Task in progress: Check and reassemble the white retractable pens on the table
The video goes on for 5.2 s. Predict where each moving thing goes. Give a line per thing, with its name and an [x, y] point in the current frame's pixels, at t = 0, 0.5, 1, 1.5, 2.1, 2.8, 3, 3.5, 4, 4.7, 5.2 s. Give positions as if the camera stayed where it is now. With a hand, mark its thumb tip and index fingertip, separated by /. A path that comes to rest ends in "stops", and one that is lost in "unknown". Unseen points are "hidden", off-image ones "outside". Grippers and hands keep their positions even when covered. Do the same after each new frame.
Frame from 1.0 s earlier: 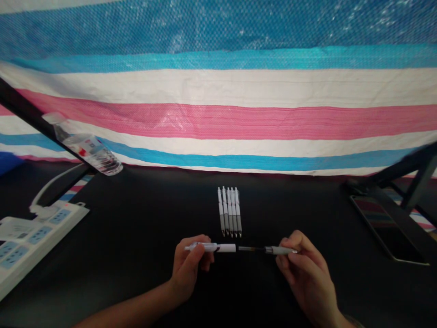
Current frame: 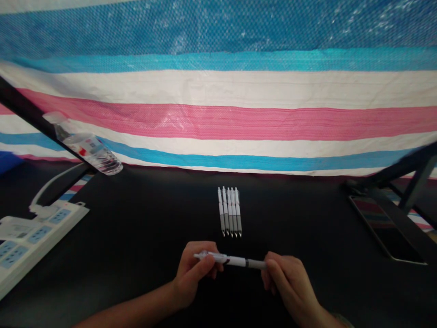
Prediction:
white retractable pen with grey grip: [236, 261] [231, 253] [230, 254] [231, 258] [230, 250] [222, 241] [222, 246] [221, 246] [219, 241] [214, 228] [217, 213]
left hand: [211, 256]/[222, 267] [209, 247]/[218, 265] [208, 245]/[217, 263] [210, 248]/[218, 266] [225, 244]/[227, 242] [224, 234]/[222, 221] [222, 233]/[216, 206] [223, 233]/[216, 210] [219, 228]/[211, 205] [215, 216]/[208, 196] [213, 212]/[208, 189]
right hand: [263, 258]/[261, 281] [260, 262]/[258, 251] [260, 259]/[256, 256] [258, 264]/[261, 285] [252, 256]/[258, 287] [243, 271]/[236, 283] [242, 273]/[236, 284] [242, 277]/[237, 288] [241, 276]/[237, 287] [242, 274]/[237, 284] [246, 264]/[238, 267]

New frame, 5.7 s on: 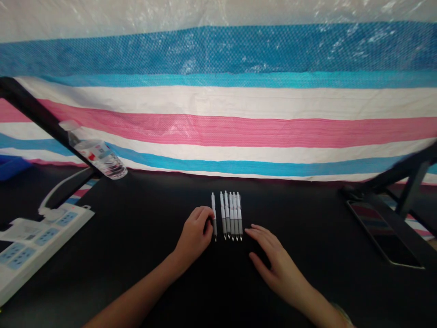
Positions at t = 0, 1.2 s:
white retractable pen with grey grip: [214, 216] [233, 220]
white retractable pen with grey grip: [223, 216] [238, 220]
white retractable pen with grey grip: [227, 216] [242, 219]
white retractable pen with grey grip: [231, 216] [246, 220]
white retractable pen with grey grip: [236, 216] [250, 220]
white retractable pen with grey grip: [240, 216] [254, 220]
left hand: [208, 222]/[216, 221] [224, 237]/[236, 228]
right hand: [254, 253]/[245, 232] [262, 238]/[255, 231]

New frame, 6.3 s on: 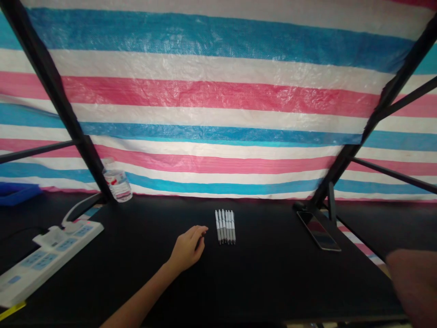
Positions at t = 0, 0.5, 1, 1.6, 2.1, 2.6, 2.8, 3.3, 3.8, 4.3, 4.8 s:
left hand: [202, 236]/[209, 230] [208, 222]/[218, 213] [210, 221]/[219, 220] [209, 217]/[213, 224] [215, 214]/[217, 214] [217, 218]/[218, 221] [217, 216]/[218, 219] [216, 215]/[218, 218] stops

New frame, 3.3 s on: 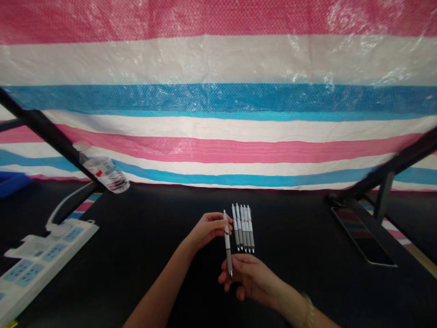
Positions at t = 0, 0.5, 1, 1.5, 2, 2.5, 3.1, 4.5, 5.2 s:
white retractable pen with grey grip: [228, 242] [228, 241] [228, 242] [229, 239] [229, 240] [222, 230] [228, 239] [228, 235] [227, 234]
left hand: [230, 222]/[232, 222] [230, 221]/[232, 220] [230, 221]/[232, 220] [230, 218]/[232, 218] [230, 217]/[232, 215] [219, 205]/[219, 204] [231, 221]/[231, 220] [228, 216]/[229, 216] [228, 216]/[229, 216]
right hand: [231, 258]/[225, 267] [231, 259]/[228, 263] [231, 262]/[228, 265] [231, 259]/[225, 263] [227, 274]/[227, 273] [227, 285]/[226, 280] [228, 265]/[230, 270] [229, 262]/[227, 268] [230, 260]/[229, 268]

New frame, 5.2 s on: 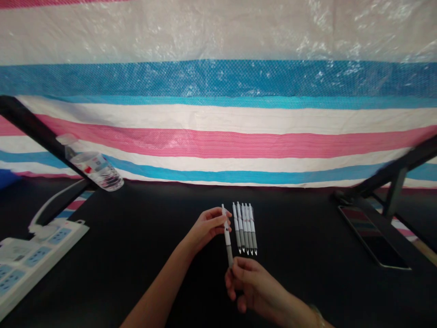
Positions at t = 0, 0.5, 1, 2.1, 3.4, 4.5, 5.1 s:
white retractable pen with grey grip: [227, 237] [229, 237] [229, 238] [227, 235] [232, 230] [231, 225] [231, 225]
white retractable pen with grey grip: [237, 228] [237, 228] [237, 228] [237, 228] [238, 225] [238, 239] [229, 243]
left hand: [229, 217]/[230, 217] [230, 219]/[233, 217] [231, 216]/[229, 202] [228, 212]/[223, 204] [227, 227]/[234, 219] [232, 213]/[236, 217] [231, 219]/[233, 223]
right hand: [231, 266]/[230, 274] [232, 263]/[227, 282] [235, 263]/[220, 269] [237, 273]/[219, 269] [240, 252]/[236, 254] [250, 275]/[242, 276] [232, 267]/[218, 283]

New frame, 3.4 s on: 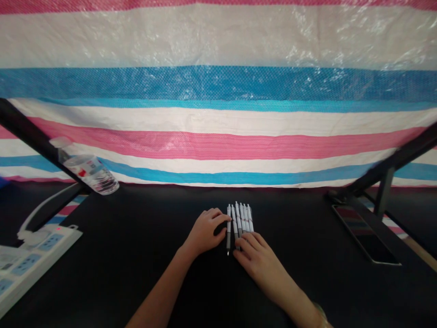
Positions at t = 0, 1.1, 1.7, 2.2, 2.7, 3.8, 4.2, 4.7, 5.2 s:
white retractable pen with grey grip: [235, 226] [235, 240] [226, 244] [229, 240] [226, 239] [225, 240] [224, 240] [219, 234] [220, 237]
left hand: [224, 229]/[231, 220] [229, 214]/[233, 218] [228, 220]/[230, 224] [229, 217]/[228, 222] [228, 214]/[227, 220] [226, 214]/[227, 220] [225, 213]/[225, 218] [210, 202]/[211, 205] [213, 204]/[215, 207]
right hand: [237, 253]/[233, 255] [247, 275]/[240, 276] [230, 268]/[216, 285] [230, 267]/[228, 281] [232, 260]/[227, 269] [231, 263]/[225, 269] [229, 270]/[226, 276] [229, 283]/[231, 279] [229, 284]/[232, 279]

